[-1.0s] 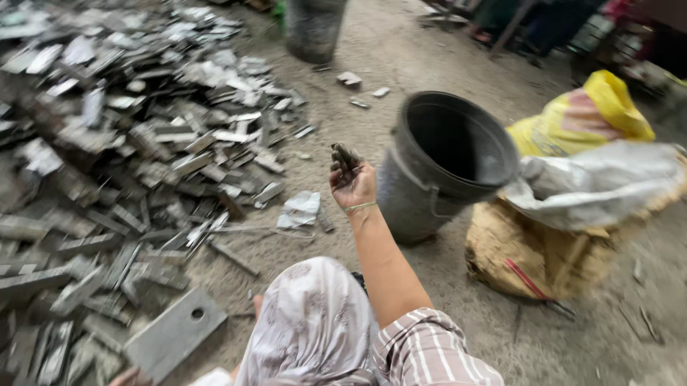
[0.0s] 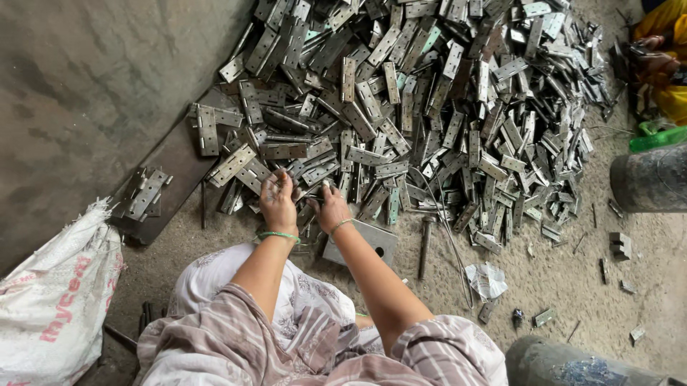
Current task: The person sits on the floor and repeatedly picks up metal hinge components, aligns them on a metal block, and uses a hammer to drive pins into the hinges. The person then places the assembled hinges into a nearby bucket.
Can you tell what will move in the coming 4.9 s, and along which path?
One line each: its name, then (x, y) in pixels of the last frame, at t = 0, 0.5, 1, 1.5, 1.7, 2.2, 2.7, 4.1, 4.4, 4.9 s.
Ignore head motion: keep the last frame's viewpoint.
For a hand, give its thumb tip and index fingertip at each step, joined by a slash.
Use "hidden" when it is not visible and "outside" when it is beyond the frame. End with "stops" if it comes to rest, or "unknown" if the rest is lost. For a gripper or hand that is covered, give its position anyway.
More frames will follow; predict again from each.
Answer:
steel butt hinge: hidden (318, 195) (382, 227) (369, 246) (365, 233) (325, 180) (279, 161) (322, 217) (318, 199) (313, 198)
left hand: (287, 175)/(283, 171) (289, 174)/(288, 171) (351, 223)/(344, 218) (352, 242)/(338, 230) (363, 238)/(339, 223) (318, 178)/(316, 175) (268, 161)/(276, 155) (334, 207)/(331, 204) (311, 183)/(329, 186) (303, 172)/(315, 179)
right hand: (310, 200)/(325, 179) (315, 209)/(330, 185) (399, 238)/(392, 240) (382, 246)/(381, 245) (376, 242)/(374, 232) (358, 191)/(345, 188) (333, 217)/(319, 200) (368, 204)/(359, 209) (344, 187)/(361, 181) (364, 201)/(365, 196)

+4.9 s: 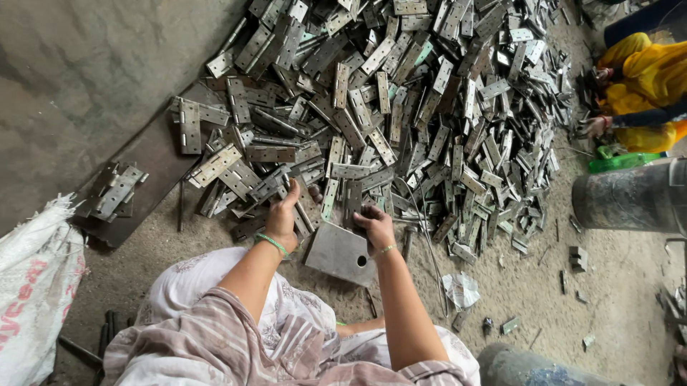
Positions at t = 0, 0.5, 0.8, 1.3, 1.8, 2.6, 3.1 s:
steel butt hinge: (302, 206) (297, 208) (294, 195) (287, 193) (286, 202) (300, 213) (301, 217)
dark narrow hinge leaf: (352, 200) (343, 197) (338, 195) (330, 191) (358, 224) (350, 255) hidden
left hand: (293, 180)/(304, 186) (316, 207)/(313, 201) (292, 192)/(300, 180) (275, 176)/(285, 174) (266, 179)/(279, 173) (305, 197)/(310, 195) (337, 222)/(294, 201)
right hand: (352, 211)/(353, 205) (321, 237)/(333, 221) (343, 198)/(360, 184) (322, 197)/(332, 191) (363, 235)/(354, 236) (359, 257)/(355, 243) (312, 204)/(320, 202)

